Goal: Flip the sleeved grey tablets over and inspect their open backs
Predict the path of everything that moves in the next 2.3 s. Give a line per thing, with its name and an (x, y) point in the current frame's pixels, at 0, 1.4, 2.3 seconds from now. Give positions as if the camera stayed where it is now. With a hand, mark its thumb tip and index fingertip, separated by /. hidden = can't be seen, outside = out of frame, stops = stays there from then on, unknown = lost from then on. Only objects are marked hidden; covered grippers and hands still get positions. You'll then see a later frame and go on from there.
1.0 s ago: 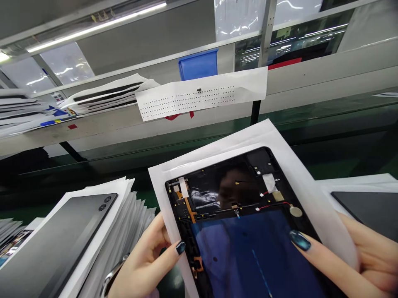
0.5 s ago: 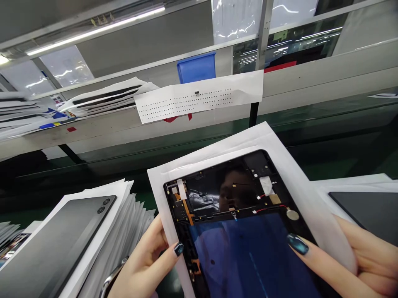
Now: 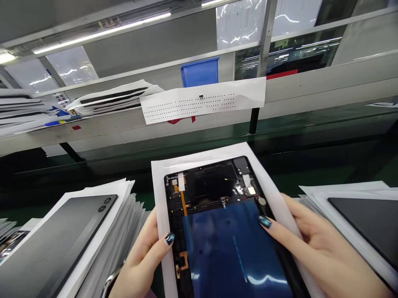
grey tablet with open back: (229, 244) (217, 242) (226, 272)
white foam sleeve: (272, 195) (161, 221) (268, 278)
right hand: (260, 216)/(248, 191) (253, 196)/(244, 178) (249, 236)/(242, 220)

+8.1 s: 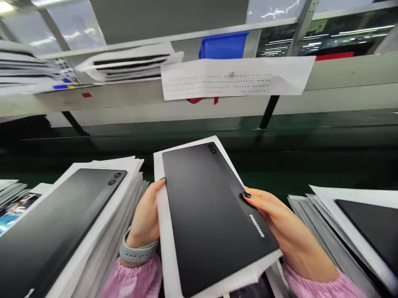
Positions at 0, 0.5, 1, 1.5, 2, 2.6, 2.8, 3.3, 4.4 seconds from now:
grey tablet with open back: (210, 211) (214, 214) (208, 207) (205, 205) (212, 211) (219, 197) (216, 212) (209, 224) (209, 232)
white foam sleeve: (165, 223) (170, 229) (159, 235) (169, 230) (190, 199) (213, 187) (227, 201) (268, 216) (272, 241)
left hand: (165, 185)/(184, 178) (176, 185)/(184, 181) (176, 184)/(187, 180) (173, 180)/(185, 175) (203, 211)/(207, 195) (197, 204)/(193, 195) (200, 211)/(192, 210) (190, 200)/(187, 194) (190, 203)/(186, 188)
right hand: (241, 198)/(235, 198) (244, 193)/(240, 205) (249, 193)/(248, 201) (234, 194)/(226, 190) (221, 204)/(212, 198) (247, 192)/(244, 189) (250, 191)/(252, 200) (254, 224)/(242, 217) (275, 200)/(277, 208)

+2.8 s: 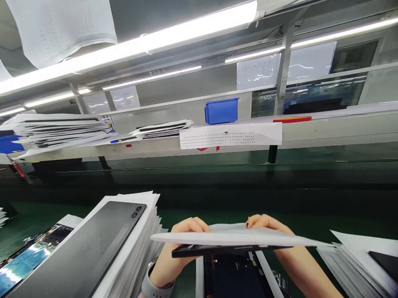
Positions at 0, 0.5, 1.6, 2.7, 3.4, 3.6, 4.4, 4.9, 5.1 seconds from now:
grey tablet with open back: (224, 249) (217, 262) (218, 269) (256, 217) (204, 242) (203, 243) (218, 247) (220, 250) (220, 252)
white foam sleeve: (233, 238) (272, 256) (278, 284) (213, 253) (173, 272) (172, 273) (181, 261) (183, 252) (184, 249)
left hand: (208, 245)/(201, 244) (200, 232)/(197, 229) (199, 237)/(196, 223) (182, 210)/(197, 207) (174, 213)/(191, 206) (176, 212)/(190, 205) (183, 215)/(199, 206) (187, 211)/(207, 207) (184, 211)/(205, 212)
right hand: (253, 228)/(258, 239) (258, 262)/(251, 259) (272, 236)/(278, 247) (267, 248)/(254, 222) (247, 292)/(224, 297) outside (243, 235)/(258, 257) (245, 244)/(251, 256) (248, 244)/(253, 251)

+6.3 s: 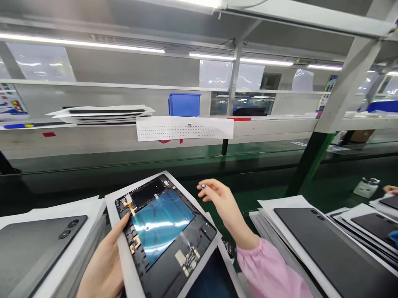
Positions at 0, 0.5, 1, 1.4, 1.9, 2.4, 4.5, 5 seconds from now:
grey tablet with open back: (163, 232) (153, 233) (143, 237) (137, 236) (144, 237) (147, 234) hidden (126, 236)
white foam sleeve: (124, 252) (109, 258) (93, 266) (94, 264) (96, 270) (92, 270) hidden (62, 290)
small red sticker: hidden (180, 143) (181, 157) (186, 181) (198, 235) (198, 210) (198, 232) (197, 238)
left hand: (133, 216)/(149, 205) (116, 219)/(129, 205) (108, 218)/(119, 211) (117, 219)/(111, 211) (114, 221)/(132, 207) (105, 220)/(120, 208) unknown
right hand: (199, 185)/(199, 186) (181, 140)/(181, 142) (179, 147)/(177, 147) (190, 211)/(191, 213) (208, 239)/(197, 245) (199, 225)/(194, 208) (207, 235)/(196, 239) (207, 240)/(194, 244)

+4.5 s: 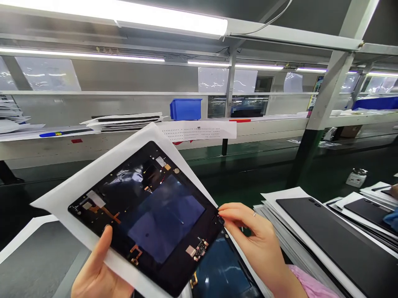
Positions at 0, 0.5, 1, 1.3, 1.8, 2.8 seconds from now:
white foam sleeve: hidden (123, 260) (121, 259) (120, 262) (122, 260) (120, 218)
small red sticker: (220, 215) (219, 219) (217, 216) (216, 214) (216, 215) (223, 228)
right hand: (226, 217)/(219, 220) (227, 221)/(218, 223) (225, 219)/(218, 222) (224, 219)/(215, 221) (223, 217)/(217, 217) (224, 219)/(218, 210)

